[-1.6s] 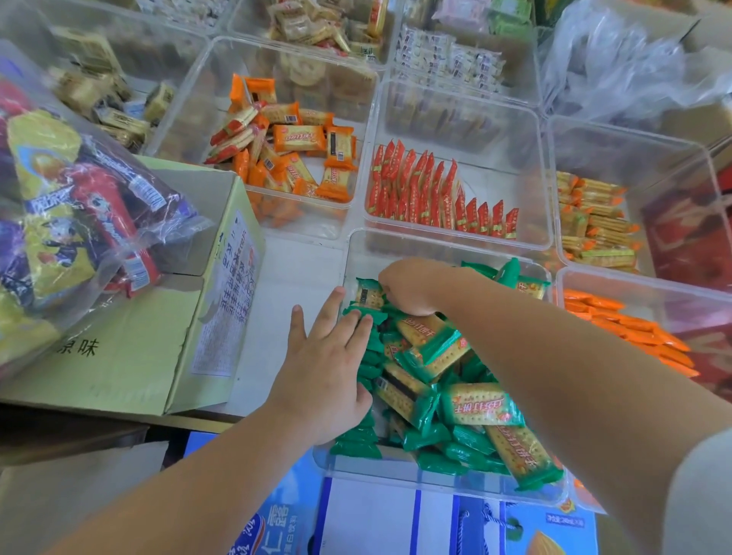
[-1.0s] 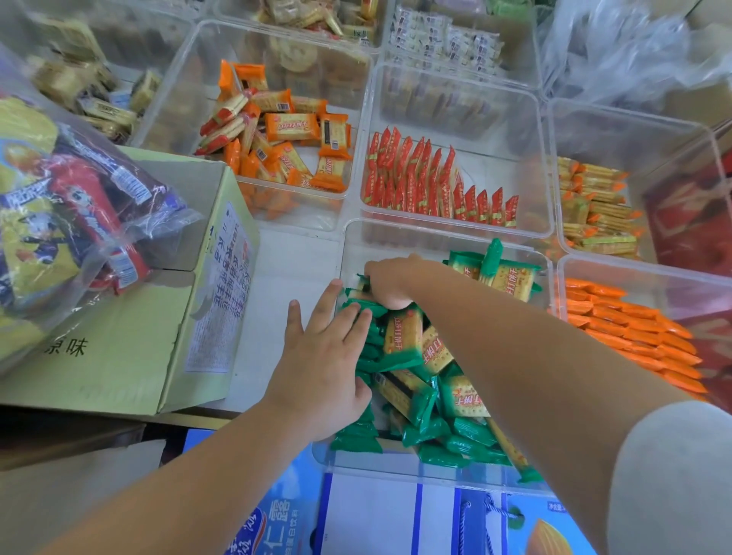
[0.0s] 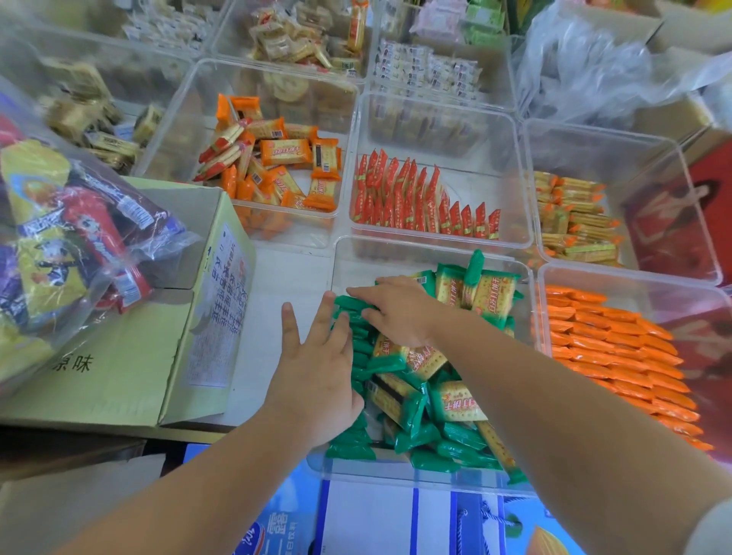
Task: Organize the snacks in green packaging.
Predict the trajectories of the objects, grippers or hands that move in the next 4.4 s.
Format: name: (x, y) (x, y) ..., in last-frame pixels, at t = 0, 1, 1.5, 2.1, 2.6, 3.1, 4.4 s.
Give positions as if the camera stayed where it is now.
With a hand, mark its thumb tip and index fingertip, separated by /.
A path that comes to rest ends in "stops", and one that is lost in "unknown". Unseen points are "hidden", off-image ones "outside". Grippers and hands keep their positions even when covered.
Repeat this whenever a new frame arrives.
green cracker packet: (388, 351) (393, 346) (358, 286) (364, 293) (364, 293) (364, 293) hidden
green cracker packet: (412, 281) (412, 281) (412, 281) (399, 287) (405, 270) (361, 280) (341, 278)
green cracker packet: (396, 402) (396, 402) (396, 402) (396, 402) (396, 402) (396, 402) (397, 420)
left hand: (360, 383)/(347, 319) (360, 359)/(357, 303) (359, 357)/(357, 303) (362, 358)/(361, 294) (362, 359)/(361, 299) (346, 358)/(358, 323) (396, 518)/(383, 448)
right hand: (364, 306)/(352, 285) (396, 343)/(385, 325) (377, 285)/(360, 275) (417, 300)/(407, 293) (407, 279)/(414, 279) (369, 279)/(362, 280) (383, 432)/(408, 391)

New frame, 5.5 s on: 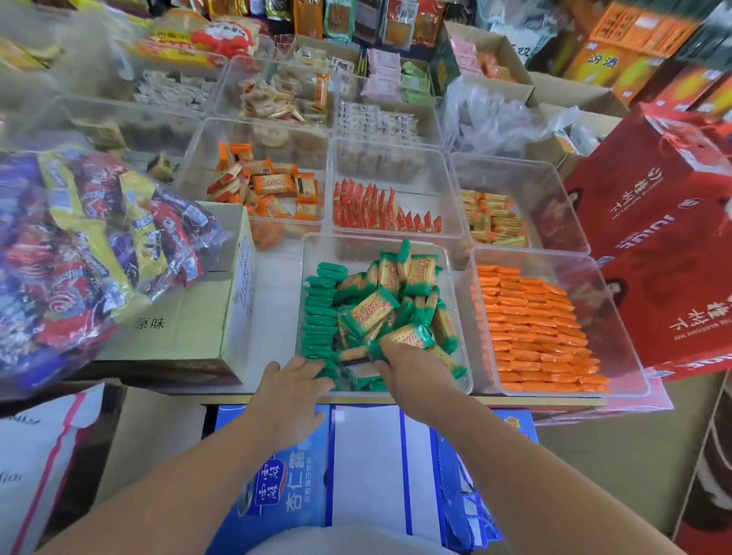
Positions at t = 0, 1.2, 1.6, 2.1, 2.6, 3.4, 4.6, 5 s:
green cracker packet: (366, 373) (330, 259) (324, 257) (317, 261) (320, 259) stops
green cracker packet: (403, 340) (403, 340) (403, 340) (403, 340) (403, 340) (403, 340) (377, 350) (398, 350)
left hand: (326, 408)/(331, 379) (312, 340)/(288, 296) (312, 341)/(287, 295) (312, 345)/(288, 294) (310, 344)/(288, 295) (318, 349)/(311, 307) (359, 372)/(360, 366) (362, 370)/(364, 373)
right hand: (377, 358)/(387, 365) (331, 248)/(337, 257) (315, 248)/(330, 271) (311, 256)/(329, 278) (324, 267)/(317, 275) (397, 372)/(402, 381) (370, 386)/(391, 374) (399, 353)/(404, 341)

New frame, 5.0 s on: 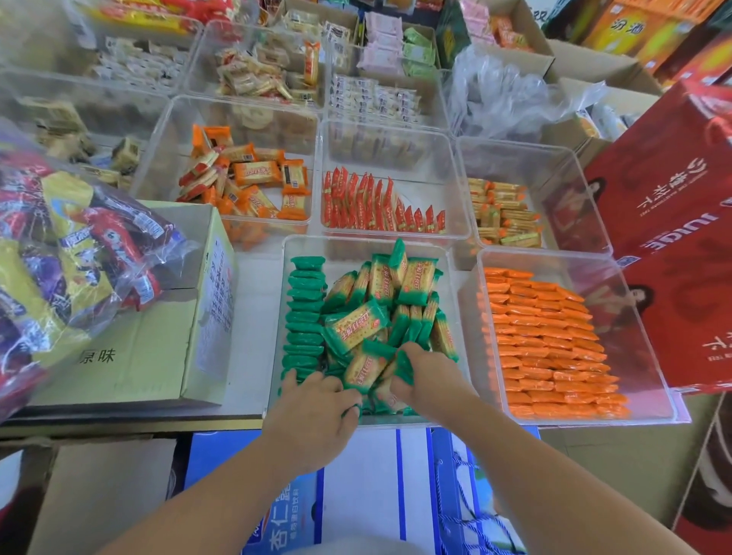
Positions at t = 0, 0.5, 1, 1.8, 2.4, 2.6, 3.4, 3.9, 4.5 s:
green cracker packet: (356, 327) (356, 327) (356, 327) (356, 327) (356, 327) (356, 327) (356, 327) (356, 327) (351, 365)
green cracker packet: (395, 372) (384, 369) (397, 366) (398, 297) stops
left hand: (352, 401)/(355, 399) (355, 396)/(345, 363) (352, 399)/(344, 381) (348, 399)/(341, 393) (340, 403)/(338, 399) (341, 400)/(341, 392) (368, 412)/(351, 378) (344, 404)/(341, 376) (352, 403)/(351, 374)
right hand: (395, 377)/(402, 361) (385, 375)/(394, 353) (402, 361)/(403, 336) (393, 340)/(392, 347) (361, 382)/(358, 376) (357, 390)/(348, 385) (349, 381)/(335, 380) (357, 384)/(348, 381) (388, 370)/(383, 355)

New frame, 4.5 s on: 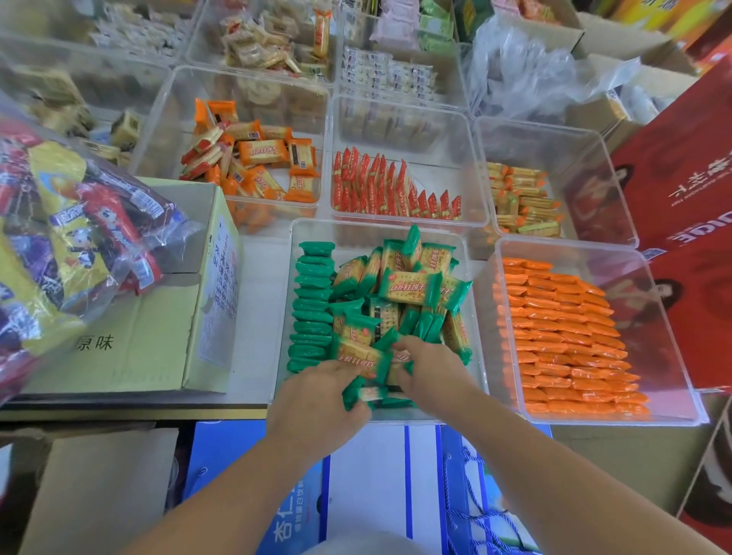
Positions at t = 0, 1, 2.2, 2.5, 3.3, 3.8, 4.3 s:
green cracker packet: (399, 364) (383, 362) (406, 363) (407, 365) (373, 294) (344, 322) (354, 321)
left hand: (362, 397)/(361, 366) (334, 375)/(343, 346) (360, 366)/(367, 354) (373, 362)/(366, 357) (354, 380)/(340, 344) (338, 365)/(336, 346) (299, 374)/(267, 328)
right hand: (399, 363)/(394, 347) (394, 366)/(386, 341) (419, 374)/(418, 359) (417, 375)/(417, 359) (380, 303)/(372, 282) (360, 325)/(342, 318) (372, 353)/(373, 370)

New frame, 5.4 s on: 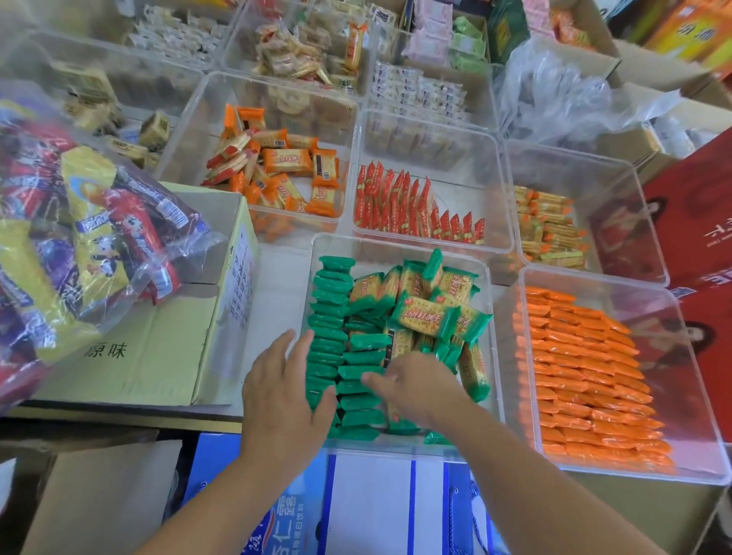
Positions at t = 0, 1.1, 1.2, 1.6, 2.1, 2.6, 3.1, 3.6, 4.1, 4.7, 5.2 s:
left hand: (330, 382)/(306, 330) (353, 381)/(361, 335) (352, 380)/(359, 335) (344, 384)/(361, 345) (349, 375)/(360, 342) (353, 382)/(355, 345) (354, 380)/(352, 351) (357, 380)/(360, 350) (363, 387)/(360, 350) (363, 412)/(355, 348) (373, 398)/(359, 339)
right hand: (362, 371)/(397, 399) (365, 329)/(341, 334) (362, 336)/(343, 334) (376, 337)/(349, 323) (377, 317)/(353, 314) (388, 331)/(377, 324) (345, 338)/(350, 346) (372, 341)/(370, 345) (365, 331)/(366, 334) (362, 329)/(355, 312) (374, 332)/(365, 322)

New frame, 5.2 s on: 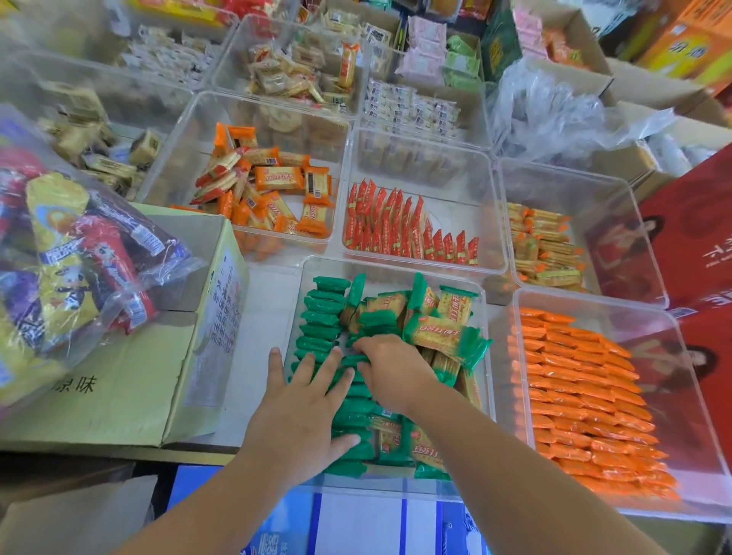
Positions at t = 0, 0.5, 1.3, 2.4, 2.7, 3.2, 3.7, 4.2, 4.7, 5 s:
bunch of green cracker packets: (381, 317) (375, 321) (365, 323) (369, 319) (373, 324) (360, 328) stops
green cracker packet: (355, 293) (355, 293) (355, 293) (355, 293) (355, 293) (355, 293) (341, 291) (344, 304) (359, 289) (369, 290)
left hand: (360, 430)/(347, 365) (363, 431)/(355, 364) (366, 434)/(354, 363) (359, 443)/(345, 380) (362, 439)/(349, 375) (361, 443)/(348, 378) (365, 437)/(354, 366) (361, 444)/(346, 383) (362, 440)/(349, 372) (365, 437)/(352, 367)
right hand: (362, 358)/(354, 346) (380, 341)/(376, 316) (369, 347)/(370, 298) (365, 333)/(374, 303) (372, 338)/(365, 304) (345, 319)/(367, 294) (359, 303)/(347, 278) (363, 316)/(343, 298) (364, 301)/(372, 295) (375, 304)/(378, 290)

